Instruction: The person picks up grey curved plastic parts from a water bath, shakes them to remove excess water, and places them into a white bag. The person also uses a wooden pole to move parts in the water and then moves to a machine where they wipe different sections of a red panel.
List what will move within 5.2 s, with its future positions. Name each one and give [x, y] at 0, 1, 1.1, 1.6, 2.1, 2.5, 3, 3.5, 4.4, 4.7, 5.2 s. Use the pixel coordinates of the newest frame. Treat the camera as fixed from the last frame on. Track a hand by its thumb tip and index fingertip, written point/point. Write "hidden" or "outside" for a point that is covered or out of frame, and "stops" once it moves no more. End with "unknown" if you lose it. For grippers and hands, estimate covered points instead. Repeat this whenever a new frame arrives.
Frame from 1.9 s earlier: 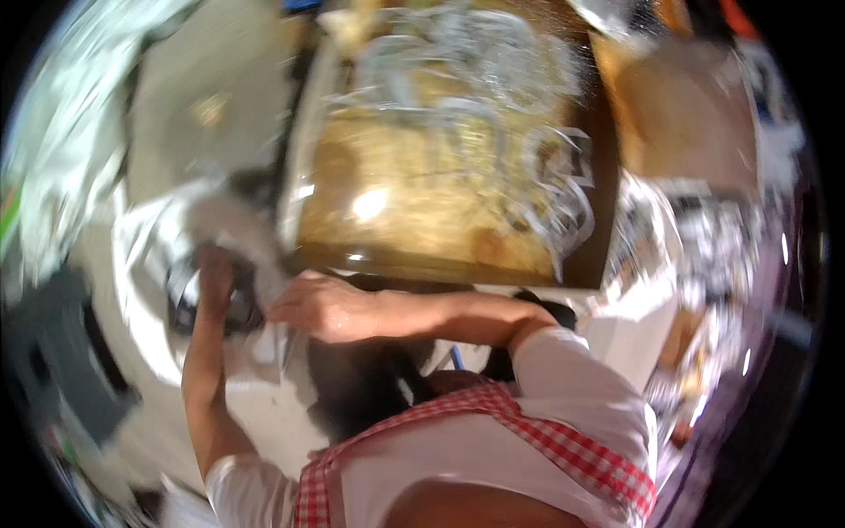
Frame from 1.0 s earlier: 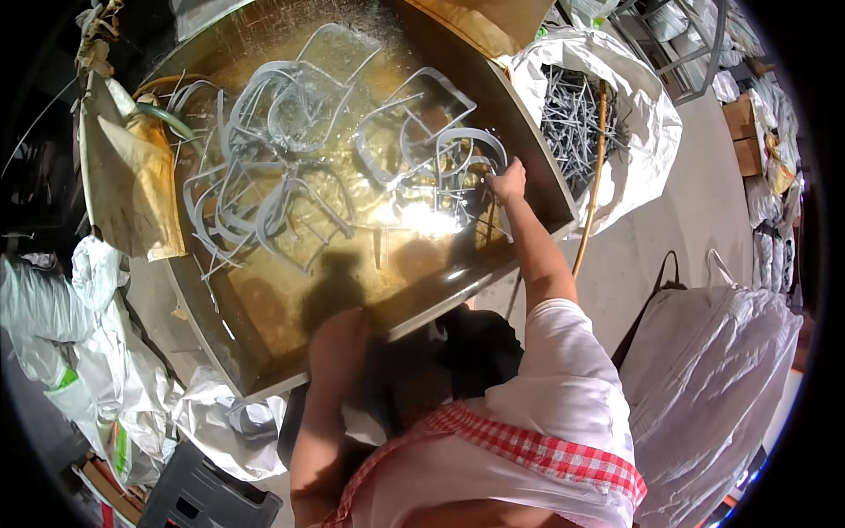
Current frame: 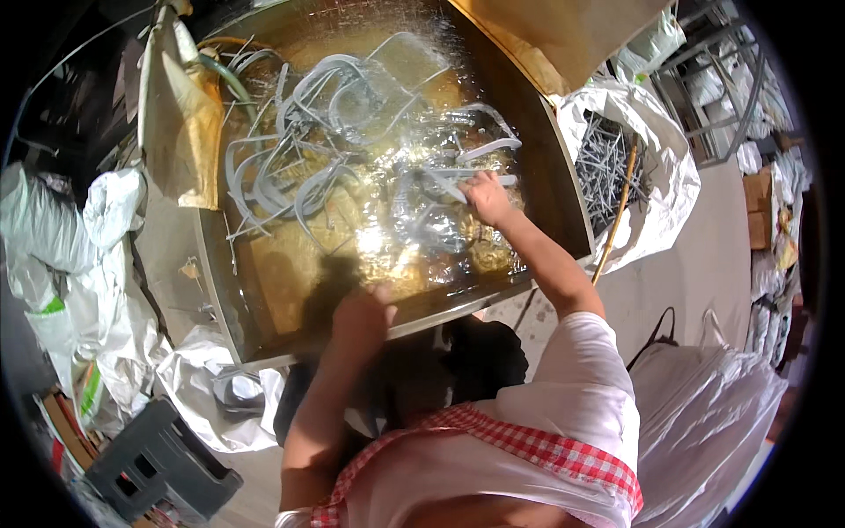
bunch of grey curved plastic parts: hidden [294, 281] [291, 286] [265, 275] [278, 274] [284, 289] [270, 250] [330, 205] [315, 255] [306, 277] [314, 194]
grey curved plastic part: [462, 182] [384, 150] [359, 171] hidden hidden hidden hidden hidden hidden hidden hidden
left hand: [393, 311]/[385, 283] [293, 268]/[298, 252] [293, 272]/[295, 257] [271, 289]/[280, 279] [285, 333]/[287, 314] [293, 379]/[299, 346] [295, 316]/[293, 305] [355, 281]/[355, 274] [325, 274]/[327, 246] [351, 355]/[360, 304] [309, 267]/[239, 230]
right hand: [469, 198]/[461, 193] [426, 154]/[434, 147] [398, 199]/[406, 183] [427, 205]/[424, 211] [377, 214]/[362, 226] [421, 161]/[403, 169] [463, 130]/[448, 126] [325, 268]/[328, 247] [389, 291]/[373, 274] [328, 208]/[287, 169] [367, 184]/[363, 177]

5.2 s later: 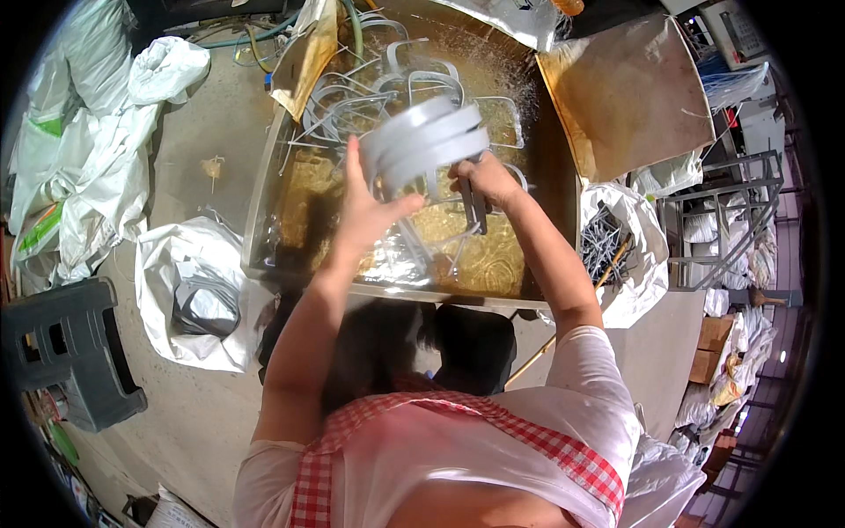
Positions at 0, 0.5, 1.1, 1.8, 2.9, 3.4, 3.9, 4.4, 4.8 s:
white woven bag: [195, 293] [195, 293] [195, 293] [195, 293] [207, 299] [199, 295] [183, 281] [185, 275] [195, 274]
bunch of grey curved plastic parts: [425, 152] [381, 131] [334, 120] [424, 142] [180, 286] [182, 276] [212, 270] hidden hidden
left hand: [415, 196]/[359, 140] [371, 179]/[360, 165] [319, 169]/[300, 157] [391, 179]/[354, 138] [206, 299]/[204, 299] [215, 273]/[217, 268] [218, 287]/[214, 290] [221, 270]/[220, 270] [224, 280]/[221, 271]
right hand: [454, 169]/[450, 163] [468, 210]/[426, 180] [403, 257]/[409, 259] [525, 230]/[545, 183] [222, 237]/[222, 220] [210, 239]/[212, 227] [200, 227]/[189, 209] [195, 256]/[190, 230] [390, 199]/[397, 182]

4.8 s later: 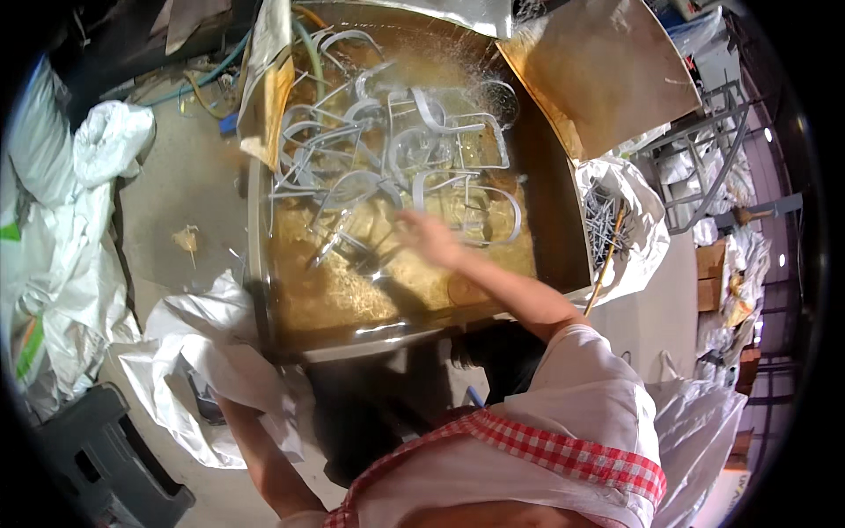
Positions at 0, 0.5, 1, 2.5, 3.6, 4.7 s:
left hand: [237, 366]/[230, 357] [465, 305]/[462, 284] [437, 284]/[431, 272] [434, 298]/[429, 283] [445, 304]/[435, 286] [626, 362]/[644, 356]
right hand: [398, 235]/[398, 213] [404, 164]/[408, 144] [336, 147]/[344, 133] [454, 123]/[447, 129] [419, 134]/[426, 125] [448, 219]/[444, 204]

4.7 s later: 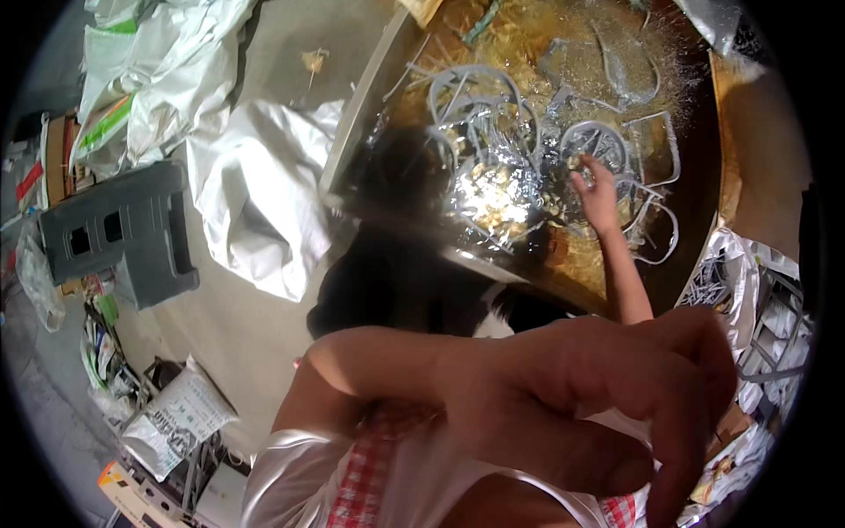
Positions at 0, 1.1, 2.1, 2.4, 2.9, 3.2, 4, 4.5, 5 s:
bunch of grey curved plastic parts: hidden hidden [539, 111] [491, 136] [492, 122] [489, 119] [425, 84] [451, 106] [471, 144]
left hand: [578, 504]/[596, 520] [407, 127]/[408, 134] [549, 149]/[530, 119] [510, 135]/[506, 124] [485, 140]/[495, 125] [489, 163]/[507, 148] [432, 129]/[444, 114] [411, 121]/[426, 116] [501, 127]/[499, 114]
right hand: [575, 175]/[580, 158] [479, 110]/[509, 90] [555, 173]/[569, 141] [504, 194]/[534, 140] [579, 159]/[584, 152] [542, 145]/[570, 130] [522, 153]/[519, 148] [661, 172]/[663, 178] [525, 210]/[530, 175]

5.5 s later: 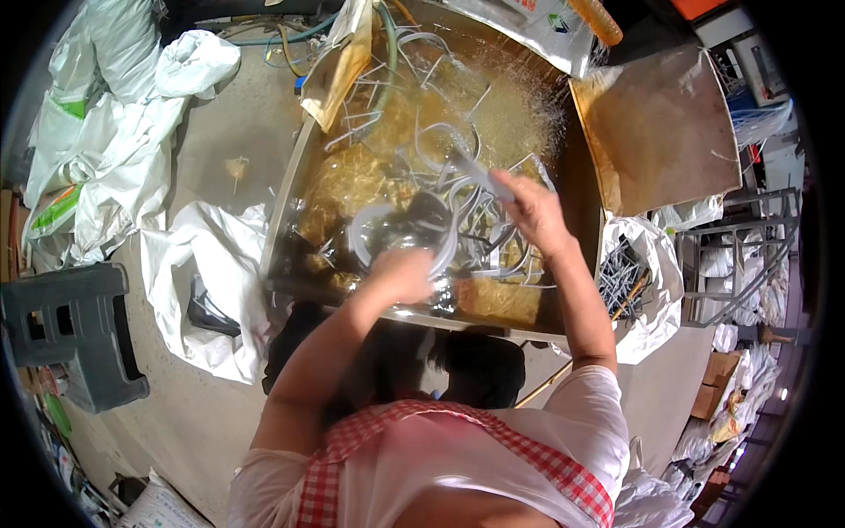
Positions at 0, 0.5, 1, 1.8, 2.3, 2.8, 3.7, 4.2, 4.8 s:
white woven bag: [206, 290] [206, 290] [206, 290] [206, 290] [206, 290] [206, 290] [247, 283] [236, 289] [207, 288]
bunch of grey curved plastic parts: [403, 238] [378, 190] [425, 207] [456, 169] [424, 152] [393, 144] [170, 283] [234, 295] [217, 304]
grey curved plastic part: [475, 172] [552, 177] hidden hidden hidden hidden hidden hidden hidden
left hand: [432, 284]/[425, 269] [428, 230]/[419, 213] [453, 272]/[462, 241] [439, 227]/[381, 171] [398, 198]/[388, 177] [368, 182]/[336, 155] [173, 335]/[168, 337] [172, 358]/[169, 352] [331, 222]/[318, 201]
right hand: [525, 192]/[518, 167] [601, 174]/[605, 166] [444, 191]/[431, 158] [481, 162]/[480, 154] [546, 201]/[466, 178] [460, 252]/[484, 202] [208, 268]/[196, 244] [237, 305]/[239, 271] [397, 303]/[392, 295]

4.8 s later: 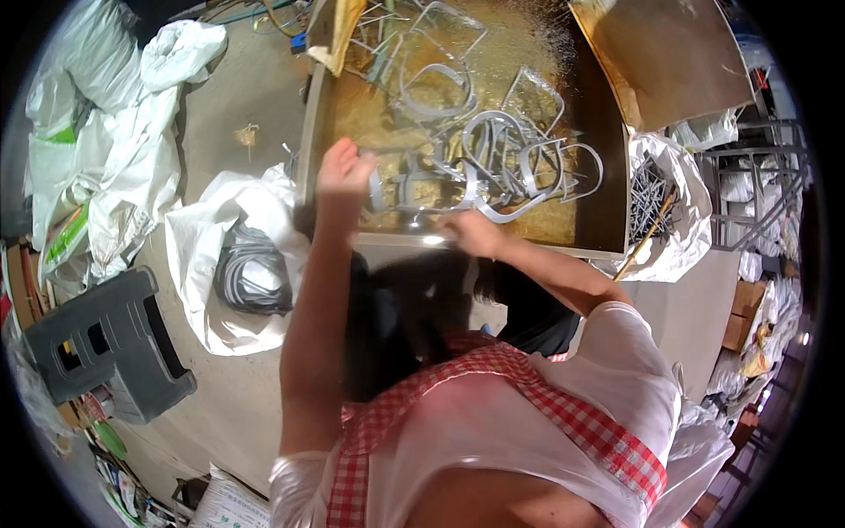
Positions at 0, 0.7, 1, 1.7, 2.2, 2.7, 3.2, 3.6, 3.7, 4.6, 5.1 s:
bunch of grey curved plastic parts: [376, 189] [372, 166] [380, 138] [409, 133] [382, 98] [425, 164] [444, 148] [406, 135] [400, 135] [405, 138] [390, 114]
grey curved plastic part: hidden [461, 173] [454, 170] [485, 124] [512, 154] hidden hidden hidden hidden hidden hidden
left hand: [362, 157]/[344, 142] [380, 177]/[374, 177] [389, 142]/[388, 146] [415, 119]/[423, 127] [400, 114]/[384, 109] [403, 106]/[426, 114] [463, 148]/[460, 147] [434, 148]/[431, 146] [426, 147]/[423, 144] [432, 161]/[431, 148] [418, 136]/[417, 143]
right hand: [441, 233]/[434, 226] [456, 196]/[472, 184] [451, 179]/[464, 156] [501, 163]/[523, 142] [537, 146]/[551, 145] [483, 191]/[492, 164] [472, 189]/[464, 177] [471, 143]/[464, 121] [455, 141]/[451, 123] [507, 141]/[488, 147] [520, 142]/[509, 144]

